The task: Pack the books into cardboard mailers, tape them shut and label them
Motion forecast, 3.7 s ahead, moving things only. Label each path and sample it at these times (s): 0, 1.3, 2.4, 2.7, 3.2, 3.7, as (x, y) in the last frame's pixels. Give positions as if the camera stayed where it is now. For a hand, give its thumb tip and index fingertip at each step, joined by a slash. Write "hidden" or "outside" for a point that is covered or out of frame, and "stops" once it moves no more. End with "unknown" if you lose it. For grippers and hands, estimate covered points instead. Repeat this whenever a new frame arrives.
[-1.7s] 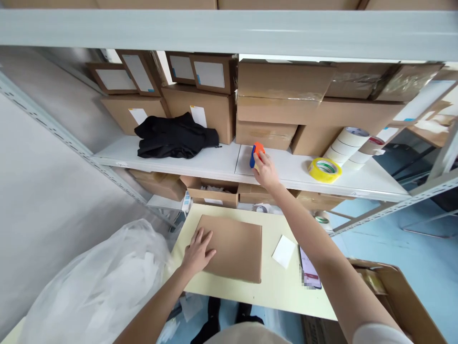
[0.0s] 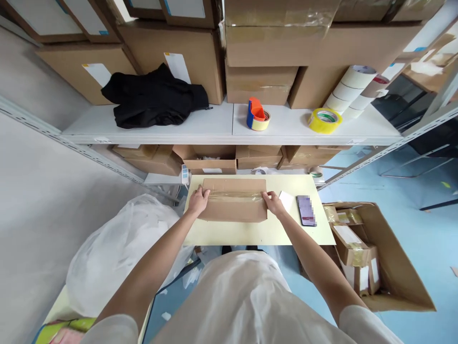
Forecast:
white shipping label: (286, 201) (286, 201) (289, 201) (290, 198) (283, 176) (274, 193)
left hand: (207, 191)/(202, 186) (278, 190)/(275, 188) (297, 186)/(303, 186) (295, 185)/(295, 191) (286, 168)/(286, 169) (268, 190)/(266, 187)
right hand: (264, 193)/(264, 196) (286, 213)/(283, 215) (293, 195)/(290, 197) (292, 196)/(290, 202) (292, 193)/(294, 189) (289, 191)/(290, 182)

